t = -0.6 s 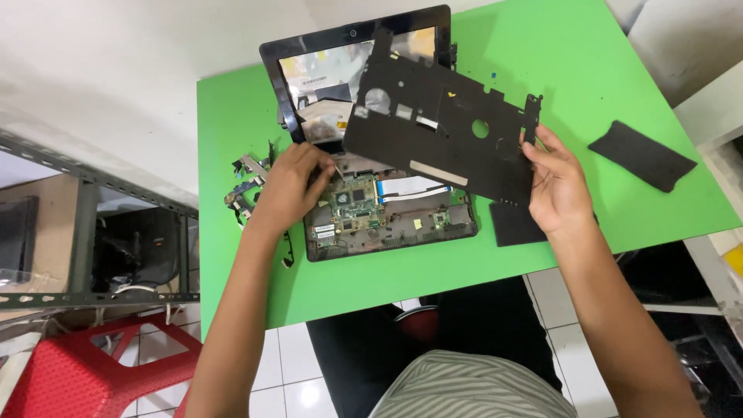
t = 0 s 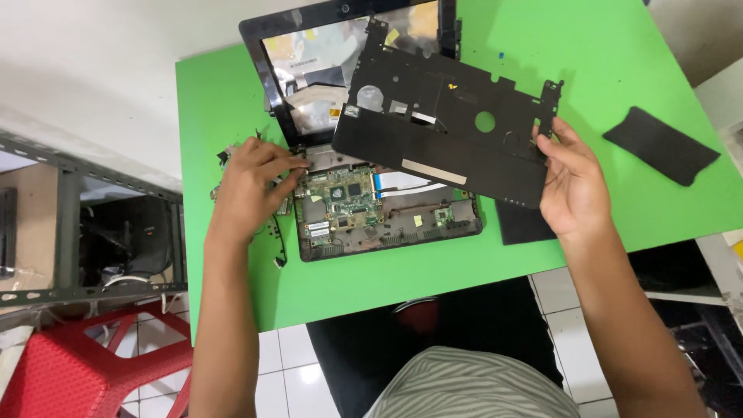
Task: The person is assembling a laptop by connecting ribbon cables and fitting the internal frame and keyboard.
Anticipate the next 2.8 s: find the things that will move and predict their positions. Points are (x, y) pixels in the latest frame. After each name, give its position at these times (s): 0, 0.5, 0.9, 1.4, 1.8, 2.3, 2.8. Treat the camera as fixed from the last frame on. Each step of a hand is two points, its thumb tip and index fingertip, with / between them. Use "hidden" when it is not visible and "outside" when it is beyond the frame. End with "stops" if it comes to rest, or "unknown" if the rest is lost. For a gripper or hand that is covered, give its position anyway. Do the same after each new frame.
left hand: (299, 170)/(304, 168) (319, 168)/(313, 172) (322, 162)/(312, 169) (324, 168)/(317, 169) (320, 164)/(315, 161) (333, 163)/(327, 159) (314, 177)/(314, 173)

